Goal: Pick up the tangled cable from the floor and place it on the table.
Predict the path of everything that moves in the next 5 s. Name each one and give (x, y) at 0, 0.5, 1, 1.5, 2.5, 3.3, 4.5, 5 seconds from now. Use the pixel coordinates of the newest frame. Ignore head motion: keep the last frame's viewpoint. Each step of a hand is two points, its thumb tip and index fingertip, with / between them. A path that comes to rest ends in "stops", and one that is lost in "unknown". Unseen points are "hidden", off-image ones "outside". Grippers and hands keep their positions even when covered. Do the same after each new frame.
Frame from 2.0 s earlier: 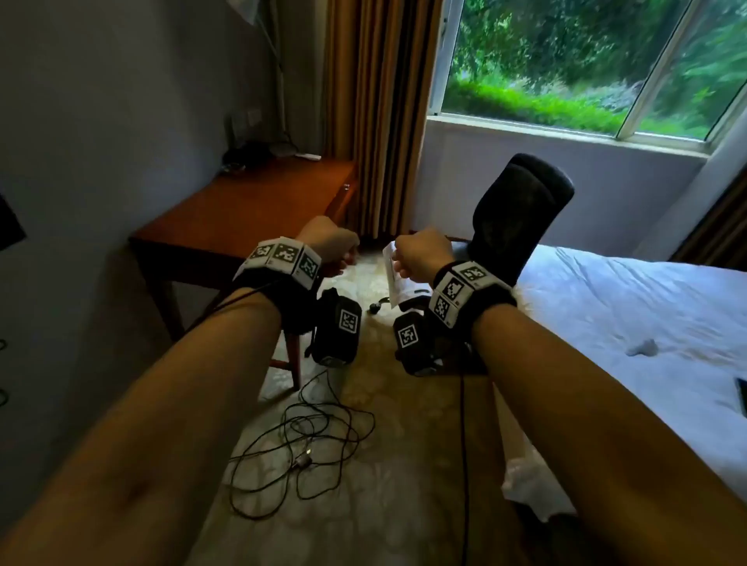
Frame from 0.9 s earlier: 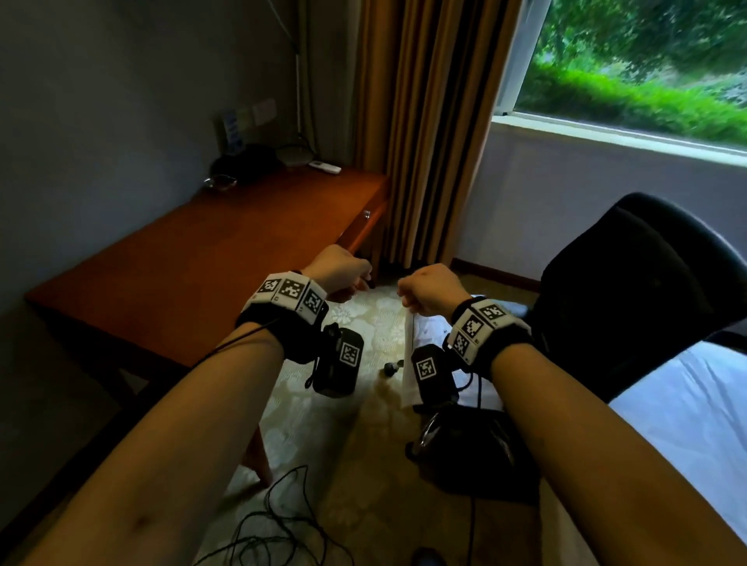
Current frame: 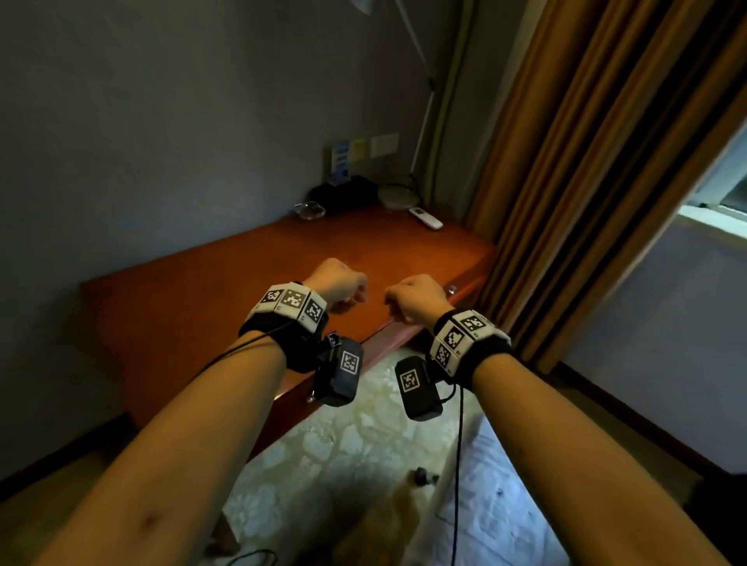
black cable with power adapter: (257, 554) (257, 554) (257, 554) (257, 554) (257, 554) (257, 554) (257, 554) outside
left hand: (365, 283)/(365, 293) (293, 236)/(295, 242) (258, 235)/(272, 234) (251, 280)/(263, 275) (202, 426)/(218, 417) outside unknown
right hand: (387, 290)/(385, 305) (306, 237)/(306, 248) (277, 239)/(283, 245) (266, 276)/(274, 282) (222, 414)/(237, 418) outside outside outside

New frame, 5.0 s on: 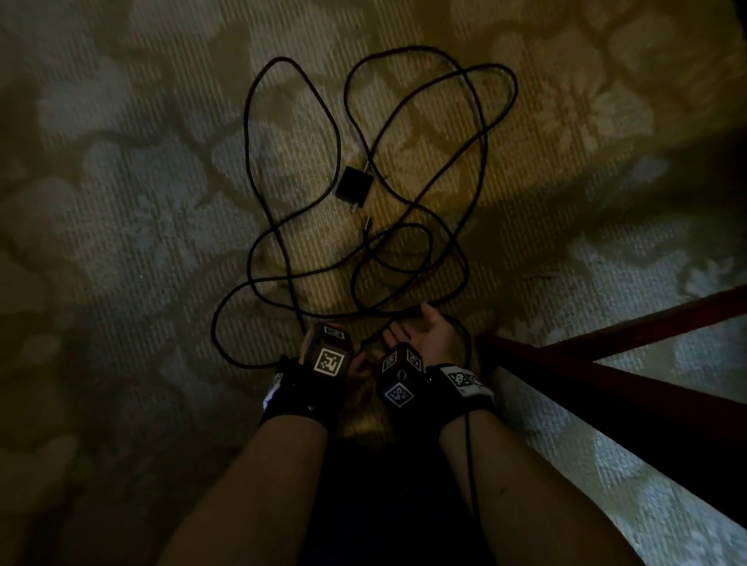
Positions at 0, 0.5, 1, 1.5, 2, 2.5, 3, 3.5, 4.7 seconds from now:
black cable with power adapter: (368, 228) (363, 216) (361, 209) (362, 209) (377, 171) outside hidden hidden hidden
right hand: (413, 302)/(398, 320) (395, 281)/(385, 290) (384, 269)/(374, 282) (385, 268)/(362, 275) (392, 265)/(380, 278) unknown

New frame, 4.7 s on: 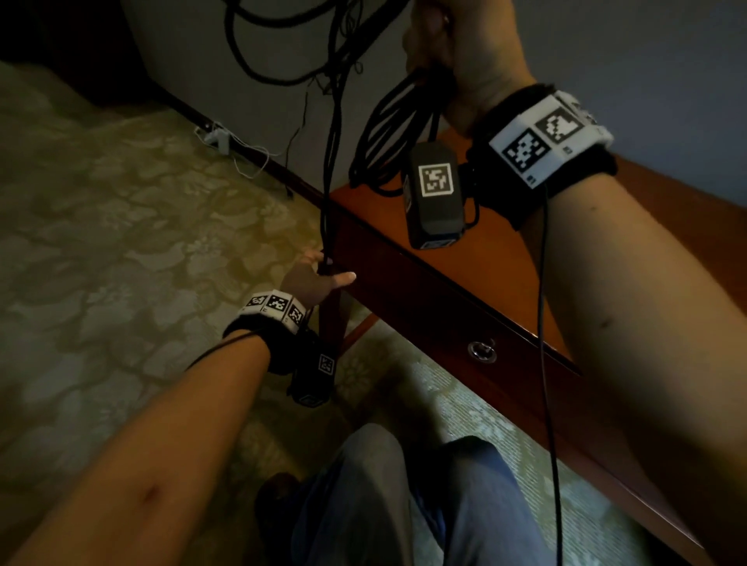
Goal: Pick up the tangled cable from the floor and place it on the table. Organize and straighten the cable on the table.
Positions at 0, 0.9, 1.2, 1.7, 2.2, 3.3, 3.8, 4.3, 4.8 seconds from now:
black cable with power adapter: (379, 99) (379, 84) (426, 89) (424, 109) (588, 95) outside outside outside outside
left hand: (349, 271)/(327, 263) (348, 264)/(347, 276) (288, 286)/(292, 288) (307, 58)/(308, 101) outside outside outside (738, 237)/outside (701, 255)/(711, 210)
right hand: outside/(445, 21) (387, 48)/(432, 86) (449, 68)/(493, 97) (395, 178)/(400, 145) (468, 101)/(478, 160) outside outside outside outside

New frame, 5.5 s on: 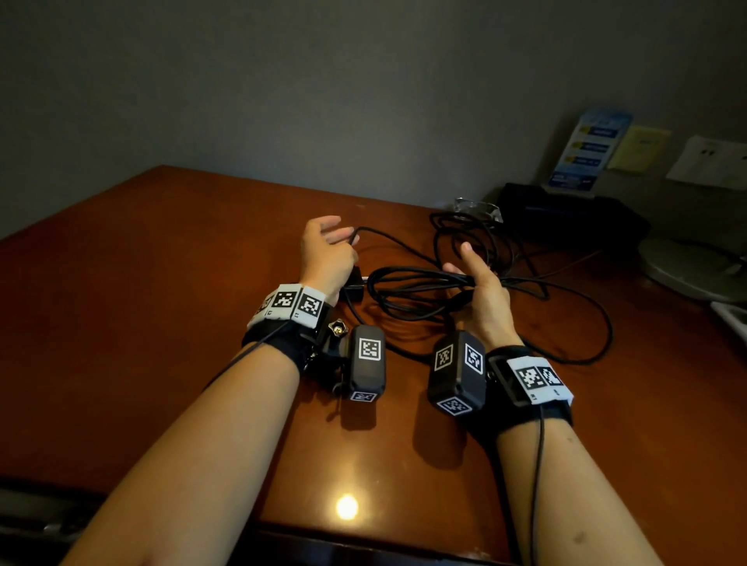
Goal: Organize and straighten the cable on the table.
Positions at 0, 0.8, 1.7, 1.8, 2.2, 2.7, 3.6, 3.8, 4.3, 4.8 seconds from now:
black cable with power adapter: (451, 281) (452, 284) (449, 257) (450, 257) (469, 273) (472, 275) (472, 267) (472, 267) (466, 268) (475, 277)
left hand: (349, 263)/(340, 222) (352, 262)/(344, 225) (359, 244)/(351, 219) (364, 244)/(357, 219) (380, 241)/(371, 220) (378, 241)/(373, 217) (376, 235)/(374, 213) (376, 235)/(374, 213) (393, 246)/(365, 246) (373, 253)/(357, 263)
right hand: (461, 246)/(459, 259) (458, 247)/(459, 261) (450, 225)/(453, 231) (453, 225)/(455, 231) (489, 239)/(492, 247) (487, 239)/(495, 250) (485, 232)/(489, 245) (486, 233)/(492, 246) (475, 226)/(474, 256) (514, 230)/(544, 275)

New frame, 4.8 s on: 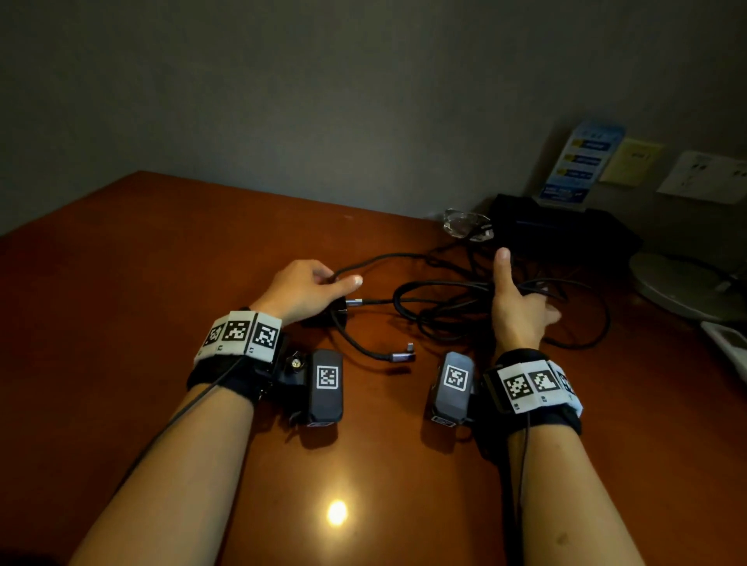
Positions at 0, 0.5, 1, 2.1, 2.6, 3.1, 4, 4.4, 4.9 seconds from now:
black cable with power adapter: (462, 299) (475, 304) (536, 292) (509, 286) (537, 289) (564, 287) (540, 302) (520, 306) (528, 317)
left hand: (356, 273)/(339, 283) (349, 321)/(356, 297) (357, 241)/(392, 210) (262, 197)/(300, 158) (366, 256)/(367, 237) (454, 171)/(453, 179) (355, 100)/(337, 163) (491, 185)/(491, 119) (434, 78)/(375, 136)
right hand: (503, 252)/(533, 295) (500, 278)/(605, 324) (414, 241)/(404, 198) (439, 276)/(429, 281) (447, 205)/(431, 218) (459, 190)/(437, 204) (543, 228)/(528, 255) (491, 211)/(480, 219) (511, 254)/(498, 270)

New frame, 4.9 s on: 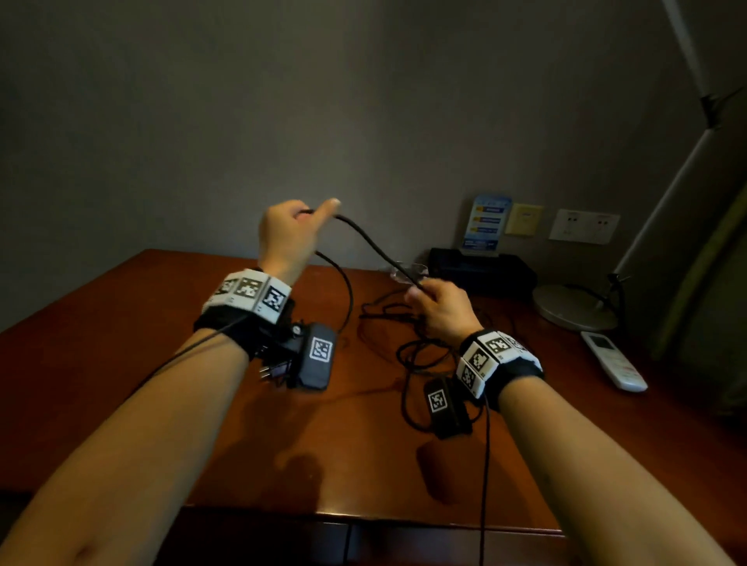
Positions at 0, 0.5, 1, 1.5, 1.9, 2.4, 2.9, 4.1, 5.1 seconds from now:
black cable with power adapter: (414, 327) (404, 313) (390, 310) (383, 318) (378, 304) (390, 308) (385, 316) (392, 304) (388, 300)
left hand: (338, 201)/(307, 232) (298, 216)/(284, 252) (283, 285)/(257, 265) (361, 249)/(371, 263) (287, 219)/(297, 232) (264, 254)/(278, 280) (392, 278)/(385, 290) (221, 181)/(235, 195) (368, 299)/(372, 308)
right hand: (409, 290)/(404, 301) (437, 251)/(430, 258) (404, 251)/(392, 257) (363, 271)/(355, 274) (377, 285)/(373, 293) (423, 289)/(414, 303) (385, 291)/(376, 287) (409, 312)/(409, 319) (400, 313)/(403, 316)

